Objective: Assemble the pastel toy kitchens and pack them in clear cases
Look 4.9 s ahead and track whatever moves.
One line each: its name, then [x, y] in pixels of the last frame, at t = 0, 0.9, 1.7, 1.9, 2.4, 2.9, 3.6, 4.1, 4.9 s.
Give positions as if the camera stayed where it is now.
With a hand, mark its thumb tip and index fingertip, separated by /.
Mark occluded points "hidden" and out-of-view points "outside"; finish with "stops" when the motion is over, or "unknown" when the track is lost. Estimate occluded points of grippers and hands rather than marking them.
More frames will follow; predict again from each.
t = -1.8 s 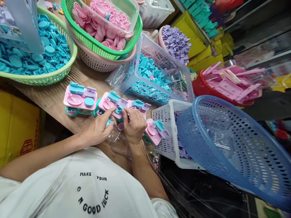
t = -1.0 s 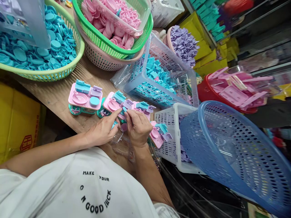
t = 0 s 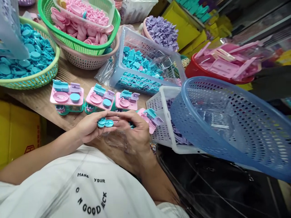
pink and teal toy kitchen: [149, 119] [149, 119] [149, 119] [149, 119] [149, 119] [149, 119] [149, 119] [149, 119] [140, 113]
round teal toy lid: [109, 123] [135, 116] [139, 105] [133, 104] [133, 103] [132, 102] [140, 101] [135, 101] [136, 101]
round teal toy lid: [102, 123] [126, 113] [126, 105] [126, 114] [126, 117] [124, 117] [123, 120] hidden hidden
left hand: [109, 111]/[116, 114] [144, 113]/[133, 119] [141, 101]/[134, 114] [140, 113]/[130, 122] [137, 119]/[128, 125] [132, 119]/[128, 124] [131, 119]/[133, 118] [136, 114]/[135, 115] [134, 113]/[136, 114]
right hand: [118, 118]/[114, 113] [137, 117]/[134, 114] [142, 104]/[141, 104] [136, 103]/[134, 105] [134, 102]/[133, 106] [133, 108]/[126, 106] [143, 102]/[140, 102] [139, 102]/[137, 103] [142, 105]/[138, 100]

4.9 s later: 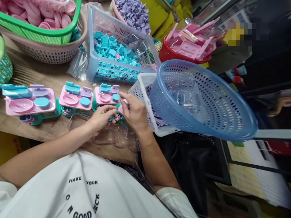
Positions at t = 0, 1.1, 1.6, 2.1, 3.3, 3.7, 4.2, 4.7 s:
pink and teal toy kitchen: [122, 109] [135, 110] [134, 109] [132, 109] [134, 110] [133, 109] stops
round teal toy lid: hidden [125, 126] [125, 126] [125, 125] [145, 119] [140, 114] stops
round teal toy lid: hidden [120, 125] [119, 125] [119, 124] [129, 126] [130, 122] stops
left hand: [117, 110]/[119, 110] [121, 112]/[131, 120] [121, 113]/[131, 120] [122, 114]/[130, 121] [131, 124]/[134, 124] [135, 127]/[139, 118] [134, 125]/[139, 118] [135, 124]/[137, 114]
right hand: [122, 100]/[118, 95] [138, 118]/[135, 114] [139, 118]/[134, 113] [140, 114]/[136, 111] [142, 122]/[141, 116] [140, 116]/[139, 113] [142, 117]/[139, 113] [142, 115]/[138, 112]

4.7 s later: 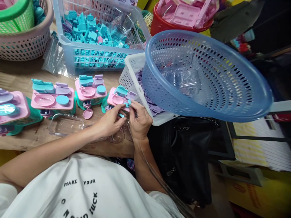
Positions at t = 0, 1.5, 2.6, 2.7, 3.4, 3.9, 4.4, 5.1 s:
round teal toy lid: [122, 116] hidden [94, 116] [94, 116] [94, 116] [94, 116] [94, 116] hidden
clear plastic case: hidden [93, 137] [23, 87] outside [58, 126] [86, 149] [89, 144] [70, 140]
clear plastic case: hidden [133, 133] [136, 132] [145, 135] [129, 139] [128, 141] [128, 136] [127, 141]
left hand: [125, 119]/[127, 106] [102, 134]/[102, 120] [46, 113]/[31, 66] outside unknown
right hand: [132, 107]/[127, 104] [110, 139]/[119, 126] [131, 135]/[139, 123] [138, 139]/[150, 128] [134, 148]/[140, 140] [120, 151]/[138, 140] [117, 144]/[131, 132] [90, 120]/[86, 116]

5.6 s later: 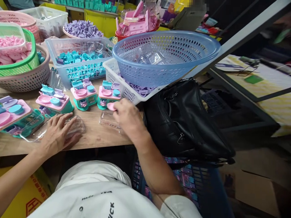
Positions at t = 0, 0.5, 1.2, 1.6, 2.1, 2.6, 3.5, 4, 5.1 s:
pink and teal toy kitchen: [110, 95] [109, 96] [114, 105] [115, 107] [116, 103] [112, 106] [93, 119] [111, 116] [114, 116]
round teal toy lid: [116, 93] [115, 92] [120, 96] [119, 97] [119, 98] [118, 99] [102, 108] [116, 107] hidden
small pink toy pan: [111, 107] [124, 109] stops
clear plastic case: [110, 121] [109, 120] [112, 127] [111, 127] [112, 127] [130, 123] [129, 119] [118, 105] [114, 111]
left hand: [77, 132]/[81, 116] [107, 100]/[109, 79] [119, 104]/[114, 89] [126, 98]/[118, 94] [124, 105]/[123, 96] [114, 111]/[105, 90] [117, 125]/[120, 120] [116, 126]/[106, 109] [121, 127]/[114, 105]
right hand: [114, 109]/[110, 109] [119, 134]/[121, 115] [115, 134]/[114, 119] [114, 133]/[115, 118] [115, 133]/[115, 118] [137, 129]/[135, 112] [125, 130]/[141, 102] [115, 119]/[115, 92] [114, 126]/[105, 102]

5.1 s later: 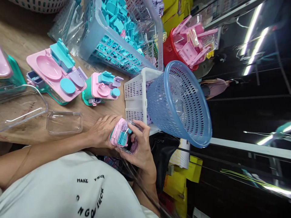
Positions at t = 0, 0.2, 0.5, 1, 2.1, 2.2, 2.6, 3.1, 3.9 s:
pink and teal toy kitchen: [102, 88] [102, 88] [102, 88] [102, 88] [102, 88] [102, 88] [107, 88] [100, 107] [100, 106]
pink and teal toy kitchen: [120, 134] [120, 134] [120, 134] [120, 135] [121, 113] [123, 110] stops
round teal toy lid: [115, 93] [115, 93] [115, 93] [115, 93] [115, 93] [115, 93] [118, 95] [114, 100] [116, 102]
round teal toy lid: hidden hidden hidden hidden [134, 111] [136, 108] [140, 111] stops
clear plastic case: [129, 139] [128, 139] [128, 139] [127, 138] [126, 114] [128, 110] [133, 110] stops
clear plastic case: [118, 147] [118, 147] [118, 147] [118, 147] [118, 147] [118, 147] [119, 147] [114, 141] [100, 143]
left hand: [119, 146]/[124, 120] [118, 146]/[123, 121] [118, 145]/[123, 121] [117, 145]/[122, 121] [122, 127]/[120, 100] [122, 124]/[120, 99] [123, 114]/[132, 95] [121, 112]/[120, 80] [101, 132]/[111, 96]
right hand: [116, 147]/[128, 124] [116, 147]/[128, 126] [117, 147]/[126, 124] [117, 147]/[123, 122] [126, 127]/[139, 109] [128, 123]/[142, 107] [116, 157]/[133, 140] [113, 150]/[124, 136] [101, 159]/[106, 136]

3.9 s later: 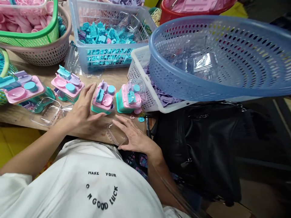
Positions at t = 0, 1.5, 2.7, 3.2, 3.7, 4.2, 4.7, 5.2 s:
pink and teal toy kitchen: [103, 99] [120, 116] [121, 118] [122, 118] [122, 118] [116, 115] [107, 112] [108, 82]
round teal toy lid: [111, 90] [124, 106] hidden hidden hidden hidden hidden [118, 76]
clear plastic case: [117, 134] [120, 115] [122, 116] [124, 116] [124, 116] [118, 114] [113, 110] [113, 75]
left hand: [103, 115]/[98, 84] [117, 129]/[112, 99] [116, 130]/[113, 100] [116, 129]/[113, 102] [115, 129]/[114, 104] [114, 127]/[109, 100] [96, 121]/[92, 100] [66, 86]/[60, 73]
right hand: [119, 146]/[112, 121] [112, 126]/[107, 97] [112, 127]/[105, 99] [114, 126]/[102, 102] [114, 126]/[101, 101] [106, 126]/[99, 95] [103, 116]/[101, 101] [79, 122]/[77, 118]

